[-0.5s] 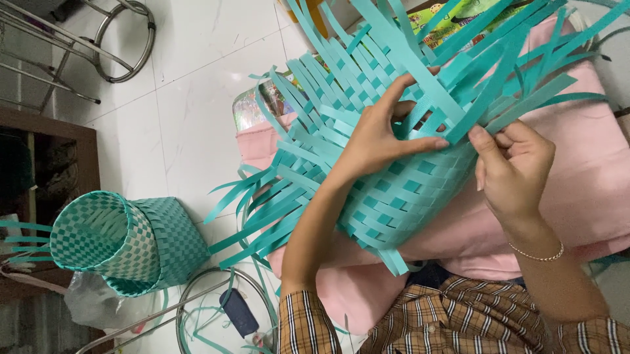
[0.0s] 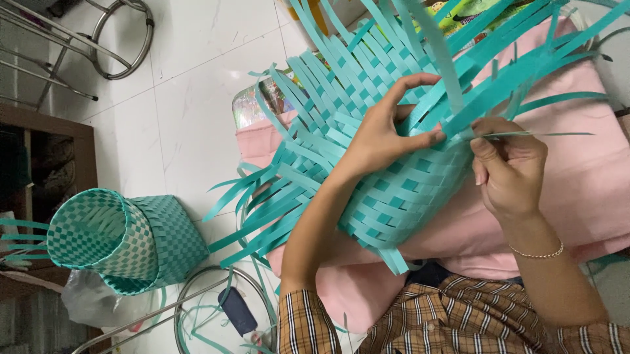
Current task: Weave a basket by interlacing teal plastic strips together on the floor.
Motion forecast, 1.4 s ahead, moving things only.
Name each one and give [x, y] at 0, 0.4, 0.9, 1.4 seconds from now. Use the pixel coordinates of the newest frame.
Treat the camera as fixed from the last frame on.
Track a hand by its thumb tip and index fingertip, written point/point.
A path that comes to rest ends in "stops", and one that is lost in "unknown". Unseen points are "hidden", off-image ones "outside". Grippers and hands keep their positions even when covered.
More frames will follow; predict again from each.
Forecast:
long light teal plastic strip: [440, 54] [446, 73] [366, 180] [349, 50]
right hand: [474, 138]/[475, 133] [476, 136]/[473, 137] [473, 126]/[472, 129] [469, 126]/[476, 141]

